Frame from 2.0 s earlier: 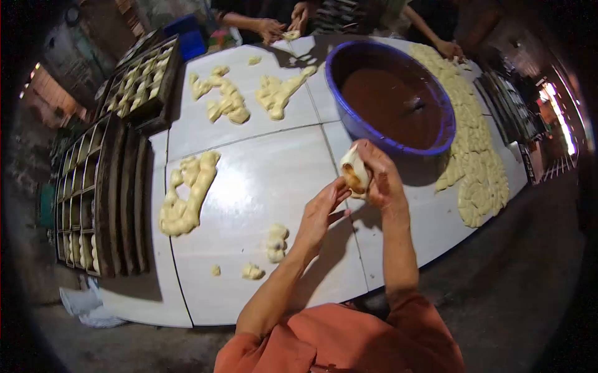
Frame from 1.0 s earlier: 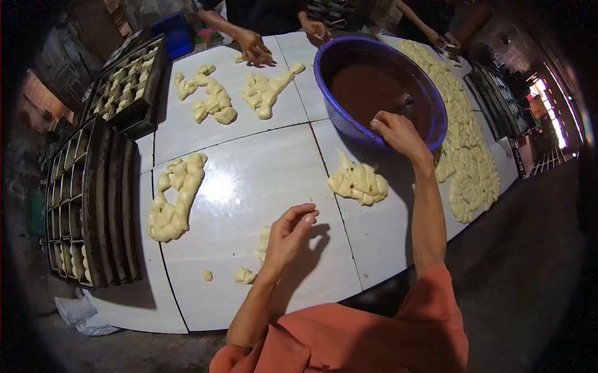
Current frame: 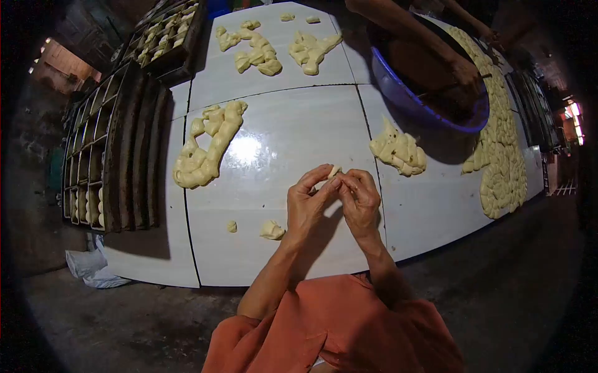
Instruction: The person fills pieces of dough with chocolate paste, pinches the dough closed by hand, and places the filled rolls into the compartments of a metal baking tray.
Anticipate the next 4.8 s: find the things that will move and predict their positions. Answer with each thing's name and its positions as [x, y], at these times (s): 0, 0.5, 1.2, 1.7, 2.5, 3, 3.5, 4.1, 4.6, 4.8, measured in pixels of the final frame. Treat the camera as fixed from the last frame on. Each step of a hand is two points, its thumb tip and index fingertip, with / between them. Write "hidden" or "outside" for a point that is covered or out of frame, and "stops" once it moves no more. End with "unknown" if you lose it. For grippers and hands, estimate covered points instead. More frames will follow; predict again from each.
pale dough piece: [335, 173] [339, 181] [328, 208] stops
pale dough piece: [272, 230] [272, 230] [280, 231] [285, 231] [382, 182] [440, 90] [430, 90] [347, 151] [335, 160] [343, 161]
left hand: [334, 179]/[331, 168] [341, 187]/[339, 176] [285, 203]/[281, 189] [280, 233]/[284, 230] [386, 196]/[373, 153] [392, 160]/[380, 136] [380, 156]/[378, 151] [338, 155]/[337, 148] [332, 147]/[334, 145] [343, 163]/[346, 154]
right hand: [337, 188]/[340, 174] [345, 193]/[346, 180] [326, 214]/[330, 200] [290, 234]/[284, 220] [372, 190]/[374, 174] [445, 81]/[439, 82] [429, 75]/[426, 78] [347, 165]/[350, 137] [338, 180]/[335, 164] [344, 175]/[349, 164]

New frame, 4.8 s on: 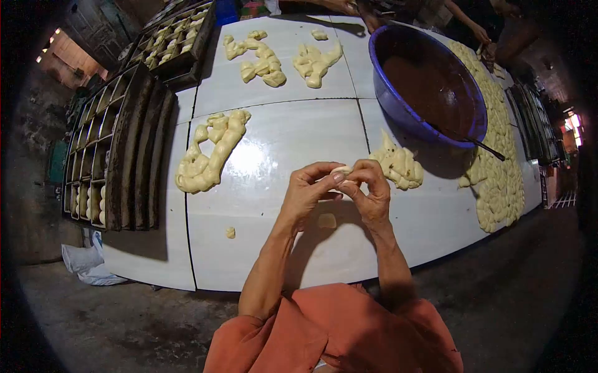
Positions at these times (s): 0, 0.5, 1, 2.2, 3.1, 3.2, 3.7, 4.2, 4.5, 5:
pale dough piece: [341, 173] [339, 188] hidden [323, 208] stops
pale dough piece: hidden hidden hidden [430, 196] [420, 123] [425, 117] [413, 147] [354, 163] [350, 182] [349, 183]
left hand: [341, 176]/[344, 167] [339, 187]/[339, 182] [336, 220]/[336, 204] [425, 199]/[420, 182] [392, 170]/[386, 162] [392, 172]/[385, 165] [402, 155]/[407, 151] [355, 168]/[350, 160] [350, 163]/[347, 162] [343, 180]/[346, 175]
right hand: [341, 187]/[347, 177] [338, 186]/[344, 174] [369, 191]/[368, 186] [430, 197]/[433, 191] [419, 124]/[418, 122] [423, 118]/[421, 118] [423, 125]/[418, 126] [358, 177]/[358, 163] [354, 185]/[349, 169] [345, 181]/[356, 174]

